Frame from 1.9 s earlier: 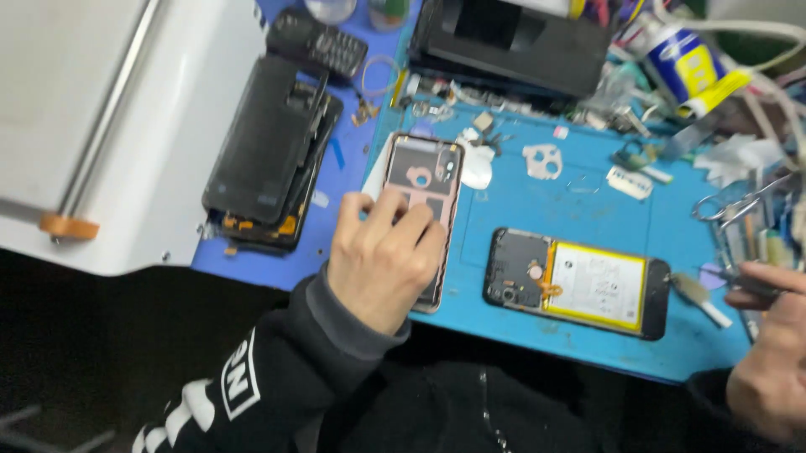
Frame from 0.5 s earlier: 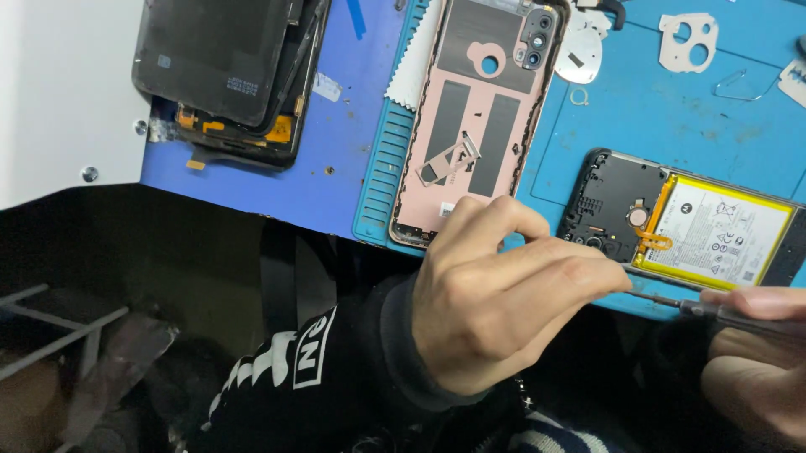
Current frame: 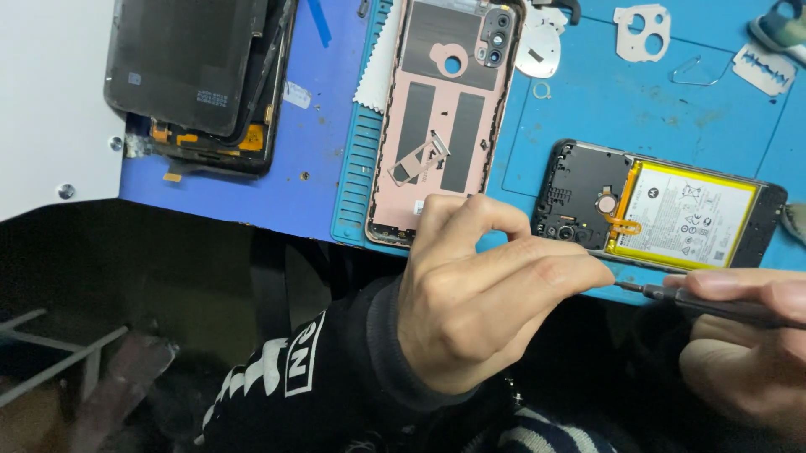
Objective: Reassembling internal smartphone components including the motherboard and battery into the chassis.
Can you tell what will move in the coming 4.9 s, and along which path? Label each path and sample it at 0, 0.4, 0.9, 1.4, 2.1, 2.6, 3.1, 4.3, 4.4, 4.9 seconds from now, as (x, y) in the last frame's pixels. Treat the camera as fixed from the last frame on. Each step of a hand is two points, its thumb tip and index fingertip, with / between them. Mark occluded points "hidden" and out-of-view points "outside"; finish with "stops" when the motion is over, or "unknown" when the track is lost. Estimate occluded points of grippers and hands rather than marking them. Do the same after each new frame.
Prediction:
dark precision screwdriver: (724, 306) (787, 253) (791, 147) (765, 137) (749, 109) (752, 113) (746, 106) (757, 124) (747, 126) (733, 122)
left hand: (562, 280)/(605, 266) (630, 253)/(674, 217) (614, 167)/(712, 78) (590, 185)/(647, 111) (647, 306)/(676, 214) (674, 310)/(652, 209) (662, 299)/(633, 209) (666, 320)/(646, 211) (671, 329)/(660, 216) (622, 263)/(643, 196)
right hand: (703, 297)/(742, 277) outside (790, 143)/(786, 142) (758, 165)/outside (726, 126)/outside (732, 118)/(735, 88) (719, 116)/(773, 62) (708, 127)/(730, 124) (720, 112)/(726, 114) (717, 134)/outside

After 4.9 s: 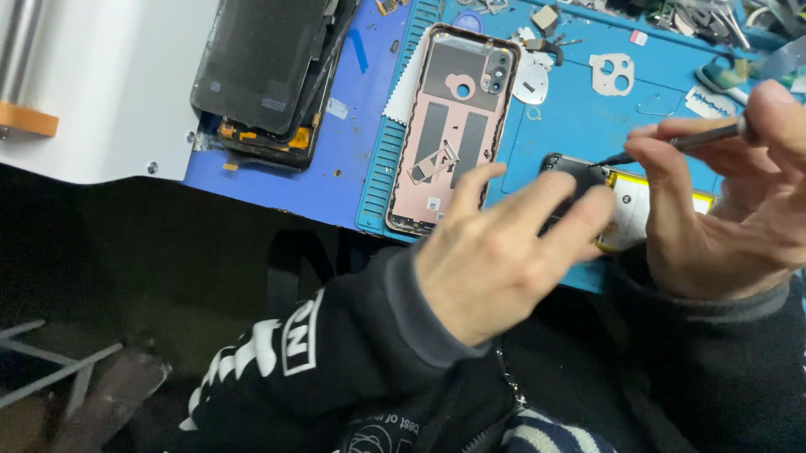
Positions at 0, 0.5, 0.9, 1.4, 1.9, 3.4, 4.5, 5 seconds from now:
dark precision screwdriver: (674, 143) (749, 225) (731, 230) (683, 223) (684, 221) (655, 234) (670, 224) (625, 229)
left hand: (594, 251)/(606, 193) (405, 111)/(410, 122) (456, 136)/(461, 143) (565, 228)/(557, 171) (564, 229)/(557, 189) (548, 229)/(575, 165) (554, 251)/(568, 175) (554, 241)/(566, 176)
right hand: (665, 154)/(759, 113) (802, 242)/(764, 227) (795, 247)/(748, 236) (736, 216)/(706, 222) (725, 214)/(701, 225) (707, 209)/(617, 227) (679, 211)/(682, 212) (624, 225)/(681, 208)

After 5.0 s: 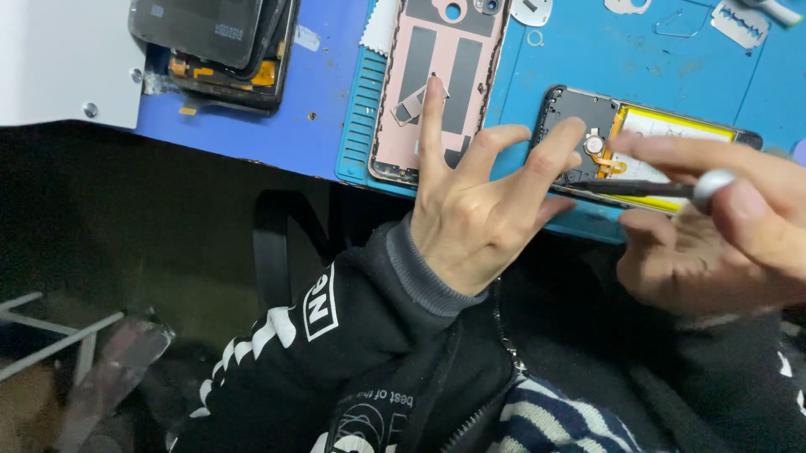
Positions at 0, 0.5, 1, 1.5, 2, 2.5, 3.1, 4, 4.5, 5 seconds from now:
dark precision screwdriver: (642, 189) (663, 192) (659, 183) (653, 179) (651, 178) (707, 185) (745, 188) (736, 187) (738, 187) (726, 177)
left hand: (559, 206)/(575, 131) (560, 196)/(573, 130) (554, 196)/(568, 134) (554, 198)/(568, 130) (554, 199)/(567, 135) (584, 211)/(630, 70) (419, 137)/(419, 124) (418, 97)/(425, 97) (444, 101)/(432, 73) (515, 172)/(546, 141)
right hand: (641, 185)/(709, 162) (635, 178)/(715, 155) (619, 172)/(689, 162) (610, 170)/(653, 156) (640, 162)/(711, 145) (695, 187)/(753, 160) (785, 193)/(747, 180) (795, 194)/(744, 185) (800, 197)/(745, 193) outside/(749, 176)

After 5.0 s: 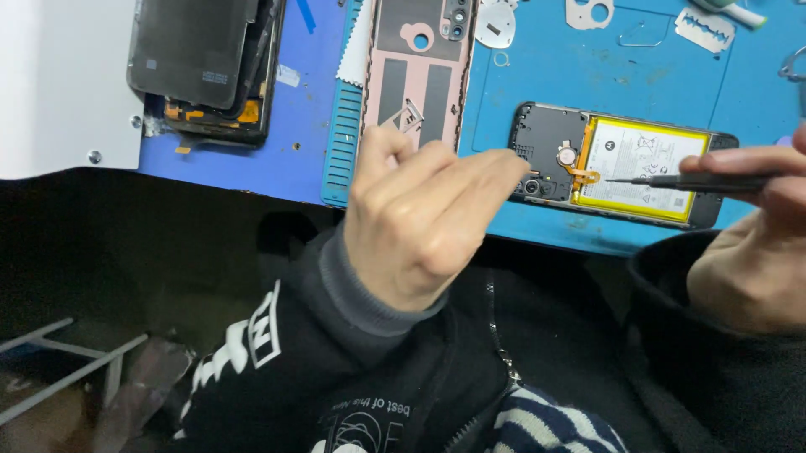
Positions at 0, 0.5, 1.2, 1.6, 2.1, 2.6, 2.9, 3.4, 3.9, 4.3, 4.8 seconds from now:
dark precision screwdriver: (712, 182) (703, 179) (715, 150) (705, 154) (691, 161) (683, 137) (684, 131) (691, 136) (687, 135) (685, 122) (678, 137)
left hand: (490, 184)/(514, 155) (579, 178)/(575, 161) (597, 171)/(596, 145) (599, 187)/(594, 151) (594, 190)/(593, 146) (582, 228)/(571, 152) (577, 232)/(569, 167) (583, 223)/(607, 127) (576, 211)/(590, 125) stops
right hand: (789, 191)/(737, 181) (753, 182)/(727, 165) (718, 133)/(715, 138) (691, 128)/(721, 137) (685, 139)/(694, 151) (688, 152)/(772, 131) (686, 136)/(765, 96) (683, 130)/(745, 85) (662, 135)/(722, 93) (652, 145)/(744, 99) (652, 125)/(712, 108)

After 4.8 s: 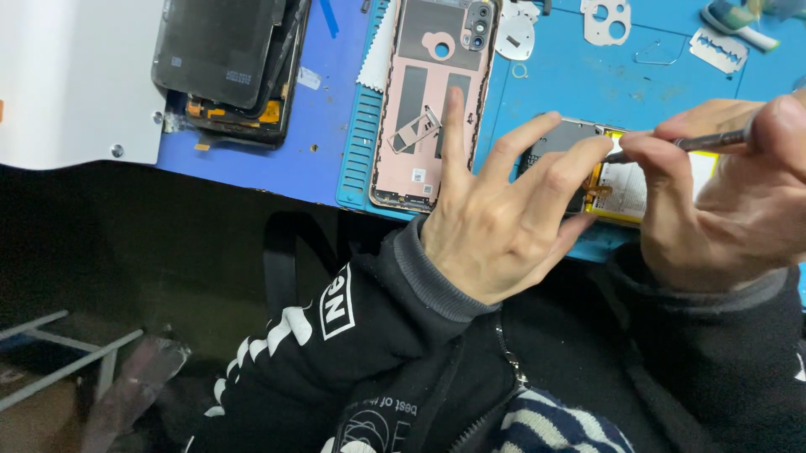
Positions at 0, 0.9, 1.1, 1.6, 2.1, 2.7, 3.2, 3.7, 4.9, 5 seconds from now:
dark precision screwdriver: (683, 146) (721, 186) (722, 185) (686, 148) (681, 142) (638, 150) (611, 154) (600, 133) (601, 152) (602, 158)
left hand: (579, 215)/(596, 137) (407, 107)/(411, 108) (391, 91)/(401, 89) (521, 160)/(542, 140) (542, 161)/(536, 147) (529, 160)/(530, 155) (543, 207)/(530, 161) (388, 117)/(398, 106) (405, 119)/(409, 112) (382, 109)/(395, 84)
right hand: (656, 133)/(718, 118) (752, 191)/(722, 192) (772, 192)/(735, 184) (703, 134)/(690, 131) (673, 129)/(669, 131) (613, 148)/(739, 117) (590, 154)/(695, 118) (599, 145)/(678, 101) (570, 156)/(663, 123) (566, 165)/(681, 122)

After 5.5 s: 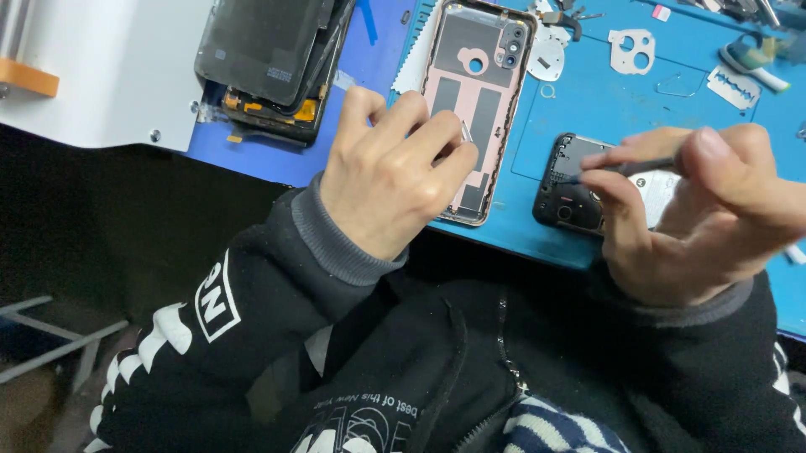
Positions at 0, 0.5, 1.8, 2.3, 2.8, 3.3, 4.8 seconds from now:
dark precision screwdriver: (626, 169) (630, 172) (705, 156) (716, 150) (678, 133) (652, 124) (649, 120)
left hand: (443, 156)/(444, 162) (458, 157)/(451, 159) (570, 158)/(570, 148) (560, 148)/(575, 131) (579, 187)/(573, 145) (575, 190)/(581, 123) (499, 163)/(487, 149)
right hand: (596, 173)/(710, 140) (585, 178)/(712, 137) (717, 149)/(697, 153) (697, 141)/(686, 150) (657, 136)/(787, 106) (648, 131)/(739, 92) (627, 146)/(723, 107)

